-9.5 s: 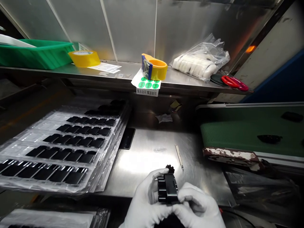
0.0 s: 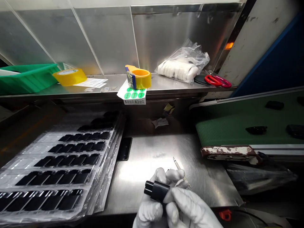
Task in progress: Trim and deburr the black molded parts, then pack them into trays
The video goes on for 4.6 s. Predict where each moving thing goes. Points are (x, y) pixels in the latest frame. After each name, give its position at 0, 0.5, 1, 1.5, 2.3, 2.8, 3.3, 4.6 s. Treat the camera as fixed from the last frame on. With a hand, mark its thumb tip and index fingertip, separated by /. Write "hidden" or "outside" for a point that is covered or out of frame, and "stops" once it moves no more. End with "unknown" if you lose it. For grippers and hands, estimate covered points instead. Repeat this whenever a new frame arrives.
black molded plastic housing: (158, 191) (165, 204) (172, 187) (164, 197) (149, 204) (155, 198) (153, 215) (158, 195)
slim cream-handled trimming knife: (179, 168) (179, 168) (179, 168) (179, 168) (179, 168) (179, 168) (179, 168) (191, 166)
left hand: (161, 208)/(163, 183) outside/(173, 191) (185, 209)/(177, 182) (169, 203)/(168, 185) (144, 224)/(153, 192) (149, 204)/(161, 197) (145, 222)/(162, 212) (173, 201)/(166, 195)

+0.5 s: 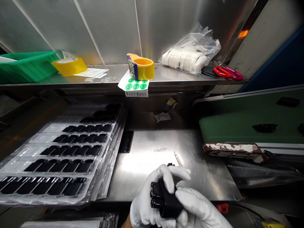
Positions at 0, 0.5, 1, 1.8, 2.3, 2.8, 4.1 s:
black molded plastic housing: (165, 198) (172, 181) (164, 190) (148, 197) (155, 191) (152, 207) (158, 188)
slim cream-handled trimming knife: (178, 159) (178, 159) (178, 159) (178, 159) (178, 159) (178, 159) (192, 161)
left hand: outside/(174, 186) (185, 204)/(178, 177) (169, 197)/(168, 180) (142, 218)/(153, 185) (148, 196)/(161, 190) (144, 214)/(162, 205) (173, 195)/(166, 188)

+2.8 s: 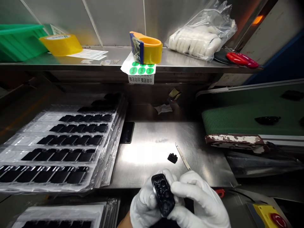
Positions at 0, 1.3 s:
black molded plastic housing: (163, 194) (166, 175)
slim cream-handled trimming knife: (182, 156) (196, 150)
left hand: (156, 201)/(171, 192) (181, 182)/(175, 176)
right hand: (171, 207)/(173, 188) (200, 140)/(193, 139)

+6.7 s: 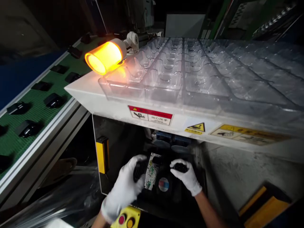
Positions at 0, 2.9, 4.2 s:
black molded plastic housing: hidden (143, 209) (178, 167)
right hand: (171, 169)/(172, 166) (137, 214)/(142, 197) (179, 169)/(179, 165)

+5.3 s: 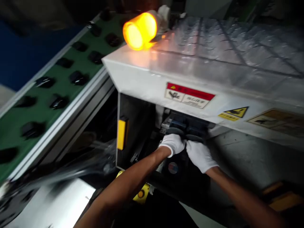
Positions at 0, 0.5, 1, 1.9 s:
left hand: (184, 141)/(181, 142) outside outside unknown
right hand: (188, 147)/(187, 151) (132, 205)/(124, 207) outside unknown

